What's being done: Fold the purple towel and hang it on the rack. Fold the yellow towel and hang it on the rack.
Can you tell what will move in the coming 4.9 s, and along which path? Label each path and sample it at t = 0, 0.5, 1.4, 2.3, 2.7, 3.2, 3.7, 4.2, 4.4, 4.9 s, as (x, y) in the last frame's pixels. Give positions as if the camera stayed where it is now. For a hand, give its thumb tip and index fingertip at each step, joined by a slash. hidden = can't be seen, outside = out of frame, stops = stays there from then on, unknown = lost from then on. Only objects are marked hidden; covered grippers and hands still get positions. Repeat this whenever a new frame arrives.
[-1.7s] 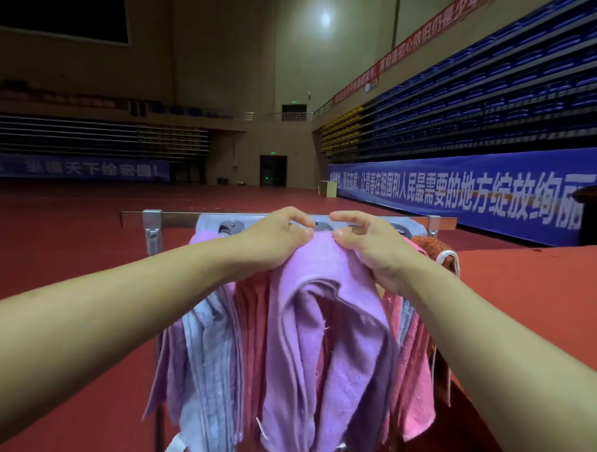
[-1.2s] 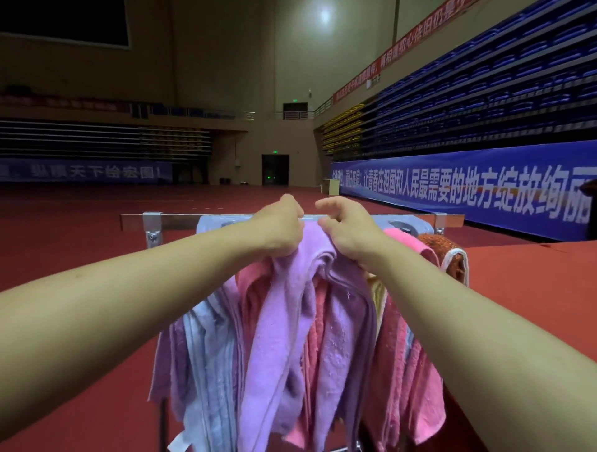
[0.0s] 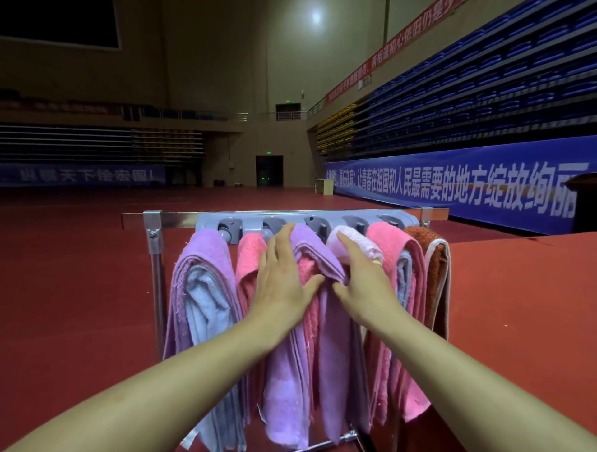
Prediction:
purple towel: (322, 331) (325, 331) (302, 340) hidden hidden hidden hidden hidden hidden hidden
left hand: (323, 276)/(289, 224) (289, 281)/(280, 216) (305, 267)/(287, 234) outside outside outside outside outside outside outside
right hand: (338, 280)/(342, 232) (345, 278)/(338, 231) (356, 244)/(325, 238) outside outside outside outside outside outside outside

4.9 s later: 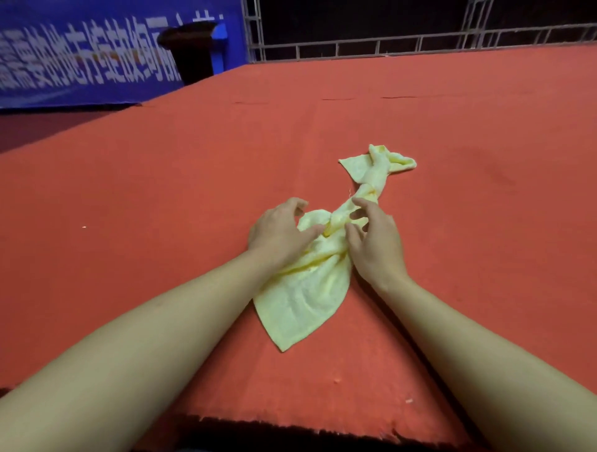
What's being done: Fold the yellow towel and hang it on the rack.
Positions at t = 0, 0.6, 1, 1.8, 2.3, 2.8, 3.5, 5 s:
yellow towel: (332, 233) (319, 235) (340, 235) (319, 254) (355, 274) (359, 272) (387, 278) (445, 318)
left hand: (322, 223)/(306, 202) (220, 208)/(203, 200) (343, 228)/(338, 217) (267, 341)/(283, 309) (393, 240)/(371, 228) (399, 228)/(388, 213) (476, 249)/(499, 236) (531, 214)/(529, 195)
right hand: (349, 228)/(351, 200) (351, 229)/(352, 204) (378, 224)/(377, 198) (366, 233)/(375, 205) (448, 315)/(445, 277) (456, 282)/(446, 257) outside outside

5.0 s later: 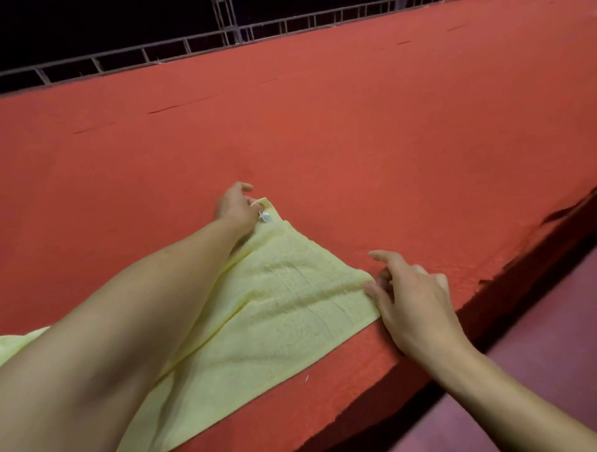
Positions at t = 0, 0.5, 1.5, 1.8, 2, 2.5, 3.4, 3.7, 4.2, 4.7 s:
yellow towel: (229, 340) (275, 301) (200, 327) (200, 327) (200, 326) (195, 334) (94, 411) (138, 369) (138, 369) (184, 349)
left hand: (259, 205)/(252, 188) (296, 168)/(295, 156) (108, 293)/(123, 280) outside outside outside outside outside outside/(7, 412) outside
right hand: (365, 280)/(366, 247) (402, 246)/(403, 205) (249, 279)/(237, 257) (58, 352)/(43, 331) (15, 339)/(1, 327) (1, 279)/outside outside outside (29, 412)/(55, 345) (59, 323)/(79, 286)

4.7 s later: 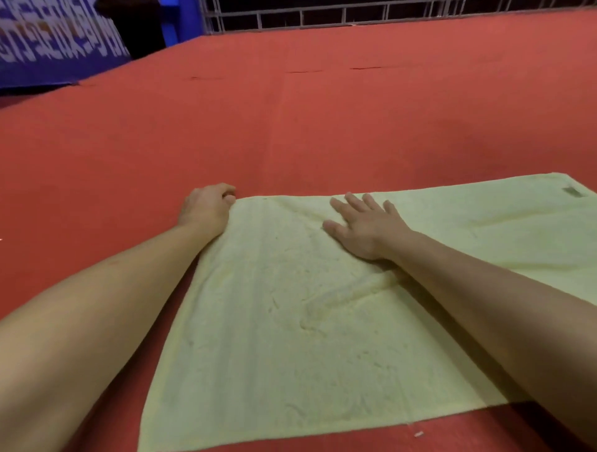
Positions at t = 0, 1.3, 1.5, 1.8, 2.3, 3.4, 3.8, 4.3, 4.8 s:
yellow towel: (401, 294) (375, 294) (378, 287) (411, 291) (430, 336) (438, 310) (438, 310) (477, 312) (490, 316)
left hand: (229, 192)/(232, 187) (208, 183)/(204, 162) (196, 185)/(191, 162) (172, 282)/(168, 253) (139, 437)/(133, 413) (479, 291)/(491, 274) (553, 214)/(556, 200) (563, 214)/(573, 208) outside
right hand: (326, 220)/(332, 197) (272, 188)/(266, 161) (266, 188)/(262, 156) (265, 265)/(259, 219) (259, 405)/(239, 349) (516, 280)/(513, 244) outside outside outside

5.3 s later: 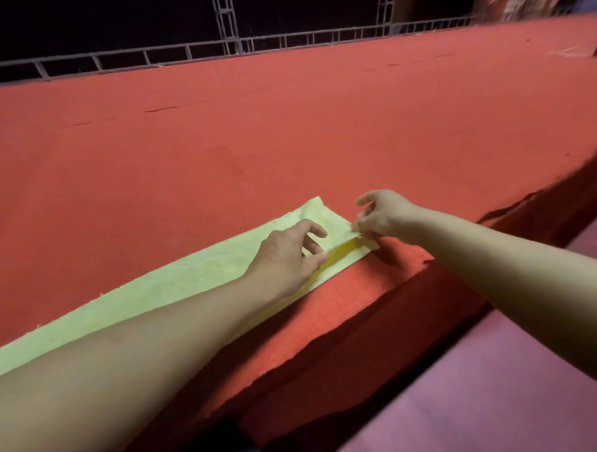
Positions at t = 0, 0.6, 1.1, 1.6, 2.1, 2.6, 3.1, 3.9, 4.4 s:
yellow towel: (196, 284) (243, 300) (253, 294) (252, 298) (184, 307) (175, 317) (175, 322) (141, 334) (118, 351)
left hand: (325, 255)/(325, 237) (318, 207)/(318, 204) (324, 186)/(321, 179) (320, 190)/(318, 182) (169, 326)/(170, 315) (117, 374)/(119, 352) (98, 439)/(97, 410) outside outside
right hand: (354, 231)/(357, 208) (361, 243)/(365, 220) (371, 237)/(370, 212) (371, 228)/(374, 211) (239, 307)/(222, 291) (220, 302)/(205, 289) (229, 345)/(206, 333) outside outside

